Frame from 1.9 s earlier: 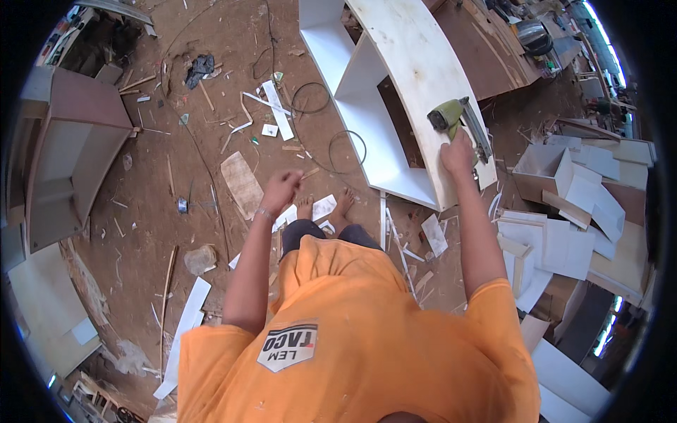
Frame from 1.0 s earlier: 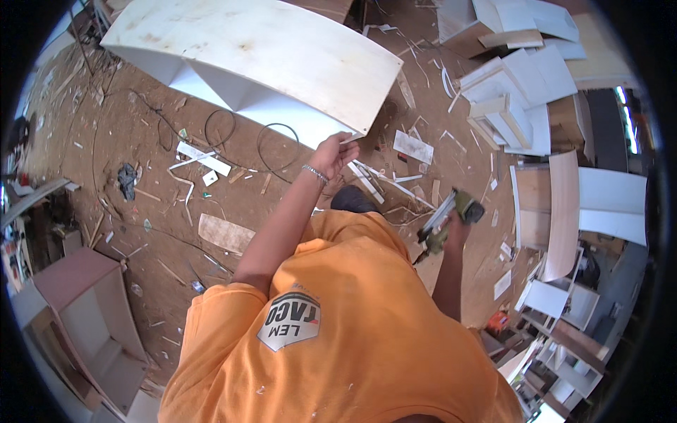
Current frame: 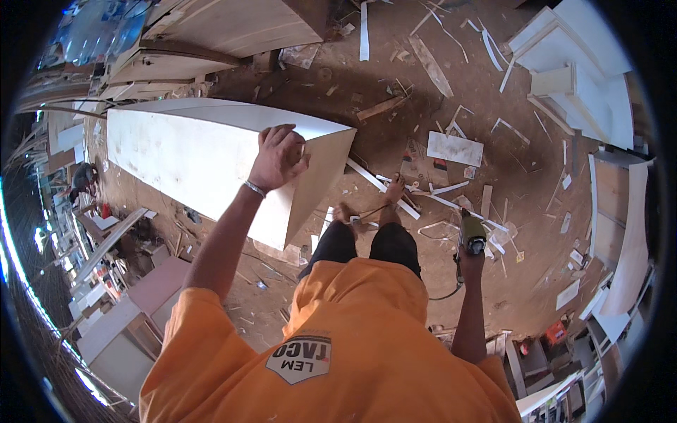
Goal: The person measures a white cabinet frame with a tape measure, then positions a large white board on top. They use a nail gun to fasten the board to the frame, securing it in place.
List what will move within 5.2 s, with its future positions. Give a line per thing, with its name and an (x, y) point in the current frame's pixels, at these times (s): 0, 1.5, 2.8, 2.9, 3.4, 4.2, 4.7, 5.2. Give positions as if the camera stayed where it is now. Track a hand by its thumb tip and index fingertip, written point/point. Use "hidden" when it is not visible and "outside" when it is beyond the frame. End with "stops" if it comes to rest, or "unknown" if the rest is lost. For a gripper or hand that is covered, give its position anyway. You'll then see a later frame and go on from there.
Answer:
green pneumatic nail gun: (472, 235) (424, 60) (428, 39) (425, 41) (404, 110) (268, 307) outside outside
white cabinet frame: (227, 164) (227, 161) (238, 155) (234, 156) (235, 104) stops
left hand: (306, 158)/(300, 141) (167, 116)/(157, 128) (207, 129)/(190, 137) (232, 140)/(212, 150) (355, 267)/(371, 257) (375, 343)/(377, 337) (424, 310)/(424, 309) (373, 402)/(373, 396)
right hand: (460, 247)/(465, 243) (436, 81)/(442, 81) (438, 51)/(442, 51) (432, 50)/(436, 51) (417, 111)/(414, 102) (281, 305)/(277, 296) outside (376, 422)/outside

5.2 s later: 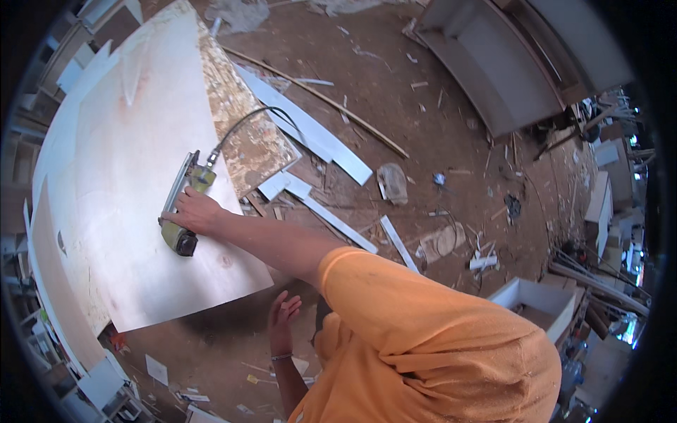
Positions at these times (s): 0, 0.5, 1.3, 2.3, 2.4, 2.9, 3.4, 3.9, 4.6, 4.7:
green pneumatic nail gun: (185, 206) (191, 191) stops
white cabinet frame: (534, 309) (534, 309) (537, 354) (541, 321) (538, 322) (515, 305) (512, 296) (502, 299) (470, 296) (469, 295)
left hand: (287, 306)/(288, 295) (306, 295)/(302, 290) (503, 281)/(497, 277) (498, 323)/(486, 317) (490, 318)/(480, 310) (474, 277)/(459, 275) (464, 288)/(449, 282) (457, 311)/(454, 297) (432, 294)/(428, 271) (426, 291)/(427, 268)
right hand: (181, 218)/(164, 217) (277, 238)/(276, 231) (486, 381)/(491, 388) (472, 377)/(468, 379) (466, 386)/(463, 386) (461, 346)/(448, 342) (449, 333)/(440, 336) (433, 339)/(431, 346) (397, 328)/(393, 330) (399, 324)/(396, 325)

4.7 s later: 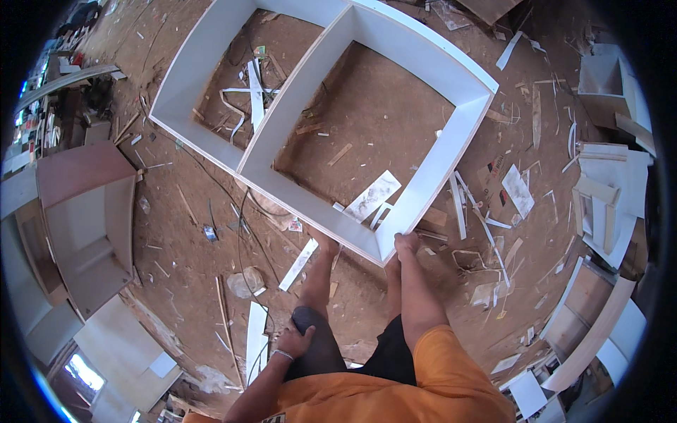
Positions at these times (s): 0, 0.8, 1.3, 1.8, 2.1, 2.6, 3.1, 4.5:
white cabinet frame: (315, 108) (311, 88) stops
left hand: (313, 327)/(288, 319) (322, 294)/(314, 279) (374, 383)/(367, 381) (461, 399)/(458, 395) (474, 389)/(471, 384) (483, 375)/(481, 370) (486, 367)/(484, 362) outside
right hand: (400, 234)/(404, 231) (452, 306)/(448, 303) (488, 253)/(483, 255) (530, 340)/(535, 329) (480, 365)/(482, 356) (466, 333)/(464, 326) (371, 414)/(375, 412) outside

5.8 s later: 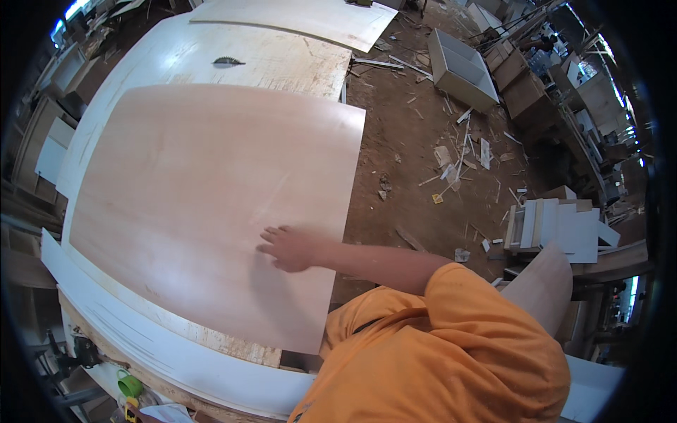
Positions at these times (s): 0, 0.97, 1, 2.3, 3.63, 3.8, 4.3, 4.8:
yellow tape measure: hidden (473, 162) (476, 161) (483, 78) (464, 80) (464, 83) (463, 88) (466, 82)
left hand: (136, 403)/(128, 406) (467, 153)/(464, 157) (469, 152)/(466, 156) (428, 37)/(430, 42) (435, 56)/(430, 55) (434, 54)/(429, 53) (449, 49)/(447, 49) (450, 53)/(448, 54)
right hand: (274, 264)/(259, 246) (476, 164)/(472, 149) (478, 163)/(475, 149) (480, 72)/(478, 78) (461, 77)/(463, 81) (461, 79)/(463, 84) (461, 85)/(463, 90) (461, 87)/(463, 92)

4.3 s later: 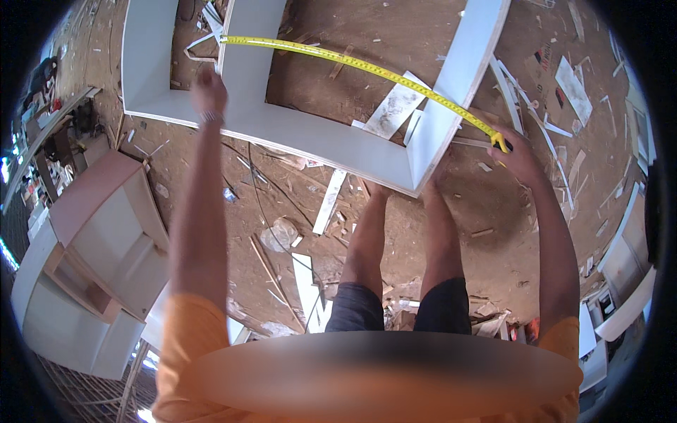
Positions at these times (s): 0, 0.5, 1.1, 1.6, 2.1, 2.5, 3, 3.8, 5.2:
yellow tape measure: (500, 143) (499, 144) (498, 146) (407, 225) (375, 274) (300, 257) (166, 234) (34, 219) hidden
left hand: (215, 70)/(215, 72) (218, 37)/(218, 39) (219, 35)/(223, 42) (401, 170)/(411, 172) (393, 233)/(396, 233) (310, 224)/(315, 234) (179, 219)/(188, 214) (30, 212)/(44, 214) outside
right hand: (492, 152)/(495, 128) (496, 156)/(500, 133) (496, 162)/(501, 139) (394, 229)/(394, 208) (399, 253)/(393, 233) (408, 210)/(404, 203) (220, 175)/(222, 172) (588, 174)/(572, 147) outside

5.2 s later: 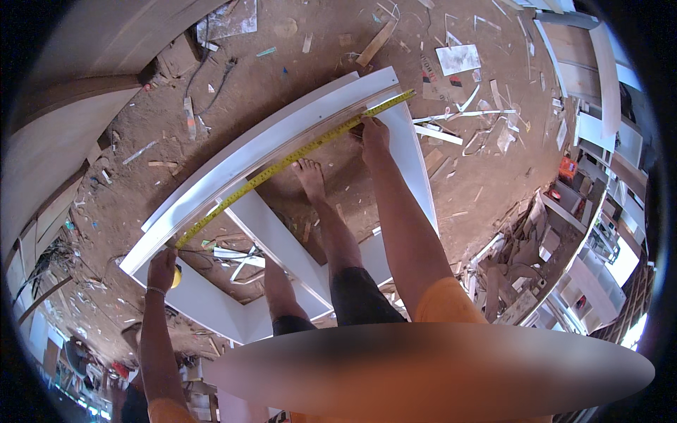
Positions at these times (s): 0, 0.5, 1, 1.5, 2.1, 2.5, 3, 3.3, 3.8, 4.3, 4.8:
yellow tape measure: (172, 275) (184, 262) (188, 249) (194, 243) (194, 243) (192, 243) (191, 240) (190, 242) (194, 240) (253, 338) (423, 312)
left hand: (175, 252)/(173, 256) (186, 241)/(186, 245) (195, 224)/(194, 221) (197, 222)/(202, 212) (193, 226)/(199, 213) (191, 225)/(199, 212) (199, 214)/(197, 229) (199, 213)/(197, 230) (199, 213)/(196, 221) (263, 313)/(266, 318) (446, 284)/(437, 289)
right hand: (362, 117)/(359, 117) (354, 121)/(352, 123) (361, 109)/(359, 107) (367, 108)/(362, 108) (353, 175)/(354, 167) (330, 288)/(327, 268) (330, 276)/(332, 267) (332, 274)/(335, 267) (329, 272)/(333, 265) (330, 284)/(332, 277) (415, 293)/(414, 286)

